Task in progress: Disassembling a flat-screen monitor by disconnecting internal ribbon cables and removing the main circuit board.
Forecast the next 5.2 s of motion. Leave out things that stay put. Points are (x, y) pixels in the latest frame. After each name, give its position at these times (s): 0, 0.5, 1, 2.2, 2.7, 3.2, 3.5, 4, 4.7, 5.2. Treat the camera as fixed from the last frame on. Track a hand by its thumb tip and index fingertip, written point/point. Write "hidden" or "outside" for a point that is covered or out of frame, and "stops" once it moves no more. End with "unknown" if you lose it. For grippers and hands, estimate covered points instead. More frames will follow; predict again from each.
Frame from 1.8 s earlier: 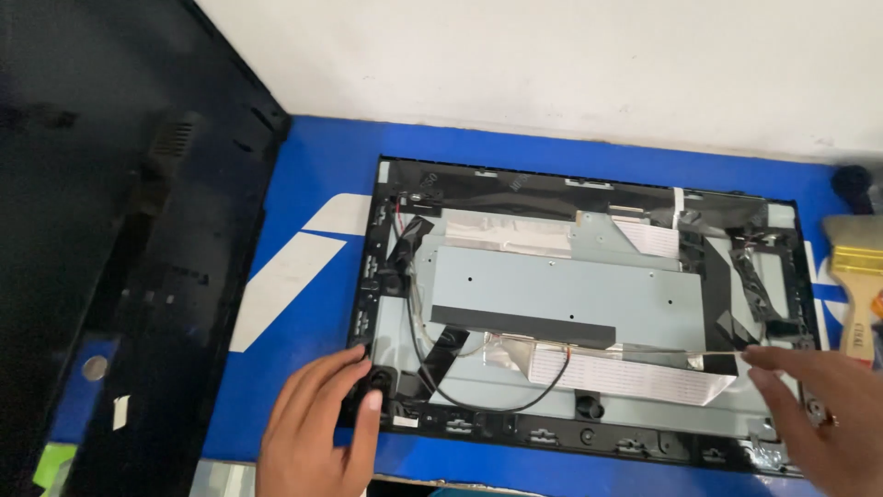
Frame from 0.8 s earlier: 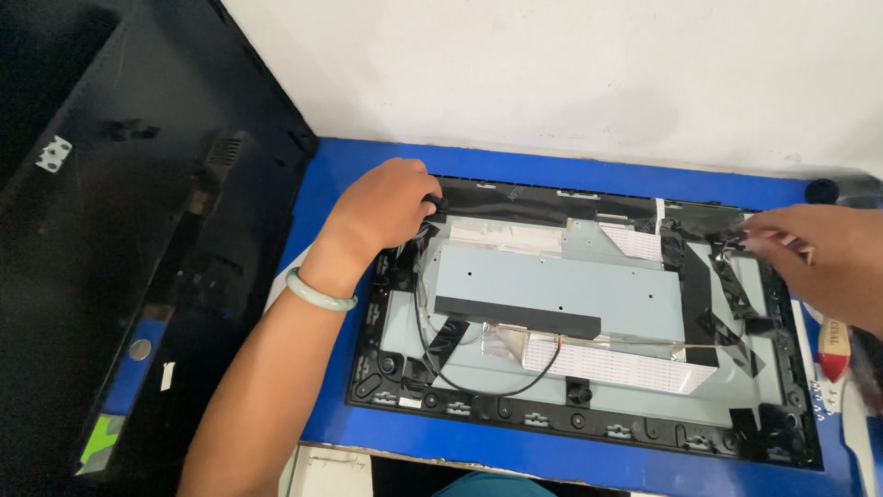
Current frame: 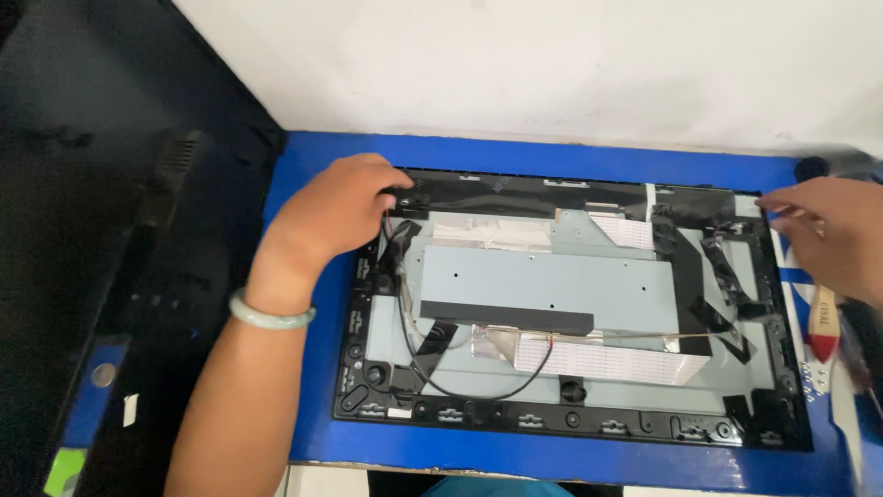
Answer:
left hand: (386, 195)/(409, 186) (402, 202)/(402, 183) (363, 355)/(369, 328) (389, 371)/(377, 353) stops
right hand: (778, 217)/(765, 196) (777, 230)/(769, 218) (727, 289)/(716, 272) (475, 432)/(483, 399) (475, 434)/(483, 398) (485, 359)/(458, 347) (493, 309)/(467, 310) (431, 324)/(422, 326) (440, 338)/(438, 342) (413, 357)/(413, 355)

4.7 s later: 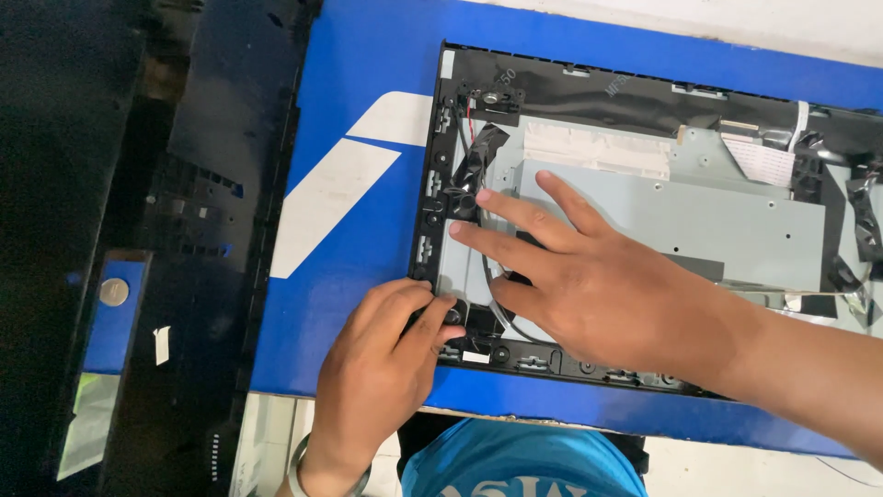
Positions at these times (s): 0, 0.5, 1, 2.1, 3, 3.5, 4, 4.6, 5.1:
left hand: (455, 327)/(449, 295) (461, 328)/(449, 298) (460, 327)/(446, 302) (460, 327)/(449, 297) (456, 327)/(448, 301) (462, 328)/(454, 298) (461, 328)/(452, 302) (462, 328)/(455, 294) (500, 332)/(481, 331)
right hand: (531, 290)/(527, 294) (505, 314)/(502, 310) (496, 338)/(517, 329) (491, 322)/(504, 315) (491, 319)/(512, 319) (519, 304)/(528, 301) (488, 325)/(514, 326) (505, 316)/(513, 307) (510, 323)/(526, 310)

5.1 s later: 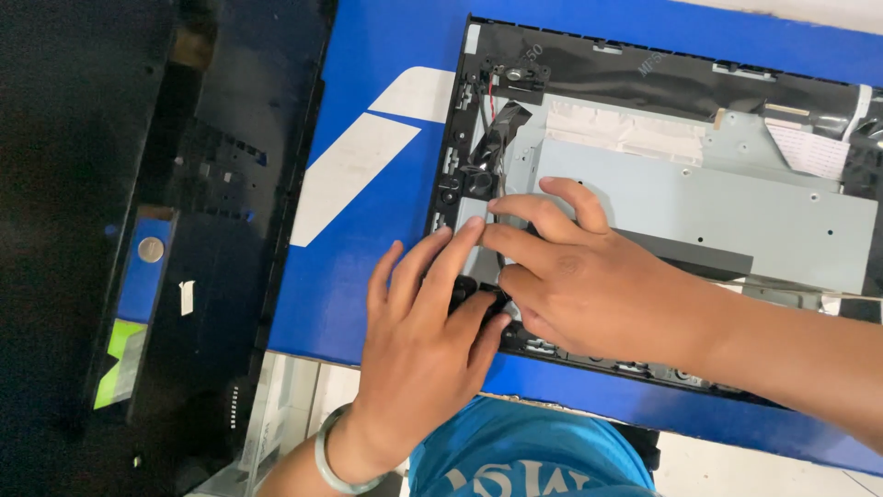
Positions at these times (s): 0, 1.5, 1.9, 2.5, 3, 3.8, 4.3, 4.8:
left hand: (503, 307)/(486, 305) (492, 302)/(483, 311) (497, 287)/(486, 307) (493, 297)/(489, 281) (552, 258)/(531, 256) (530, 290)/(534, 274) (515, 256)/(507, 231) (514, 214)/(501, 212)
right hand: (516, 301)/(534, 289) (506, 299)/(525, 306) (516, 307)/(529, 298) (533, 293)/(552, 297) (556, 254)/(567, 260) outside outside outside

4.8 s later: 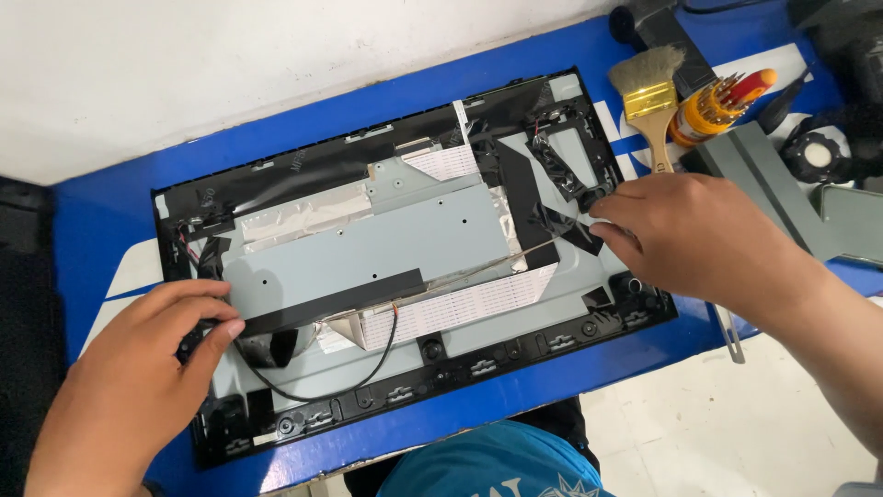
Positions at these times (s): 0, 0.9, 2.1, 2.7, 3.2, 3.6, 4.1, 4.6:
left hand: (231, 328)/(237, 325) (515, 216)/(535, 200) (424, 203)/(429, 186) (475, 224)/(474, 213) (520, 211)/(513, 207) (532, 215)/(522, 212) (528, 219)/(525, 215) (539, 235)/(533, 229)
right hand: (602, 228)/(604, 223) (613, 242)/(616, 233) (549, 228)/(559, 216) (548, 209)/(559, 211) (558, 210)/(565, 208) (559, 205)/(565, 199) (558, 205)/(565, 205) (566, 209)/(579, 215)

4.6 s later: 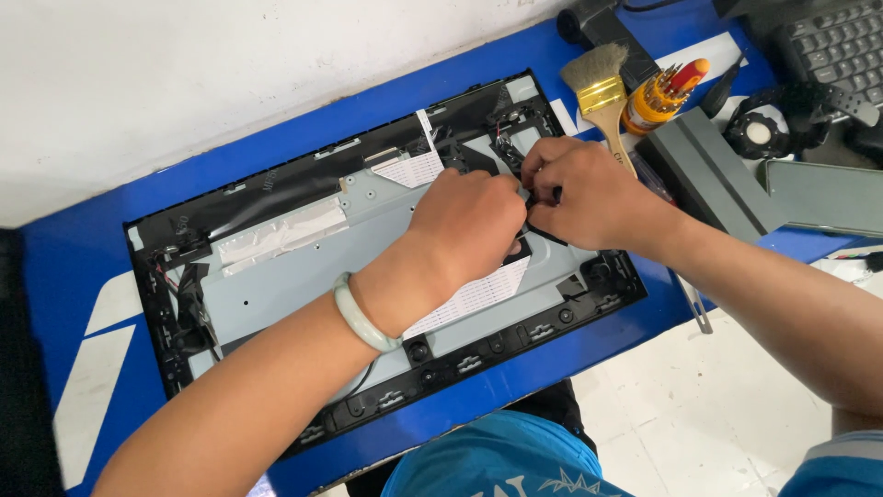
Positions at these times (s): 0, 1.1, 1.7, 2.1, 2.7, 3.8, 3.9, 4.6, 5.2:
thin grey cable: (523, 233) hidden hidden hidden (534, 208) (498, 229) (495, 233) (496, 240) (499, 243)
left hand: (509, 237)/(503, 232) (513, 228)/(502, 232) (506, 236)/(501, 225) (507, 225)/(503, 220) (512, 214)/(508, 221) (490, 237)/(493, 232) stops
right hand: (531, 210)/(544, 214) (570, 246)/(553, 231) (549, 208)/(532, 210) (557, 226)/(551, 228) (568, 223)/(549, 225) (534, 176)/(546, 177) (530, 168)/(547, 172) (532, 178)/(544, 173) (531, 167)/(537, 170)

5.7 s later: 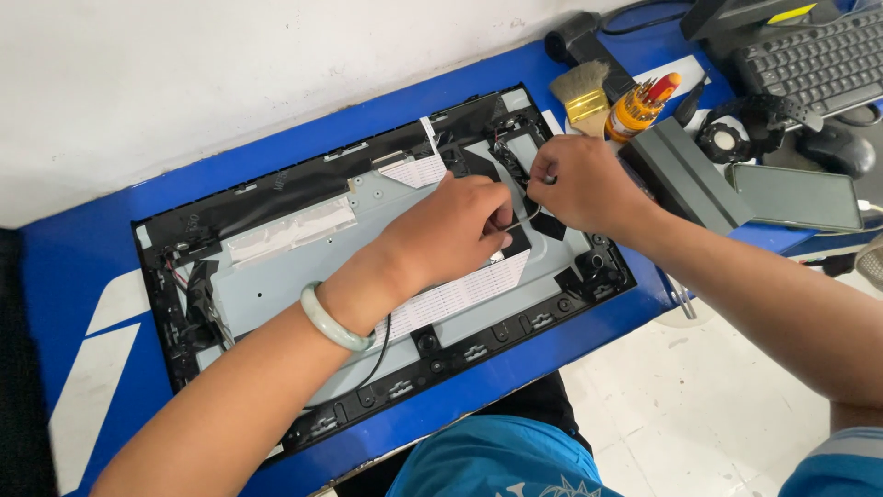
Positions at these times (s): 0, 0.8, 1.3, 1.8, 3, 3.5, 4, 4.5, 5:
thin grey cable: (515, 225) (497, 238) (499, 251) (500, 250) (496, 251) (497, 244) (495, 232) (489, 197) (373, 205)
left hand: (498, 233)/(500, 233) (510, 150)/(511, 156) (508, 150)/(499, 158) (502, 154)/(482, 166) (506, 166)/(490, 170) (507, 162)/(491, 170) (472, 140)/(467, 144) (467, 237)/(480, 197) (343, 276)/(362, 242)
right hand: (530, 180)/(535, 180) (531, 192)/(540, 186) (532, 196)/(539, 193) (534, 168)/(531, 163) (524, 183)/(532, 178) (538, 162)/(542, 167) (529, 148)/(530, 155) (537, 115)/(529, 113) (486, 115)/(471, 100)

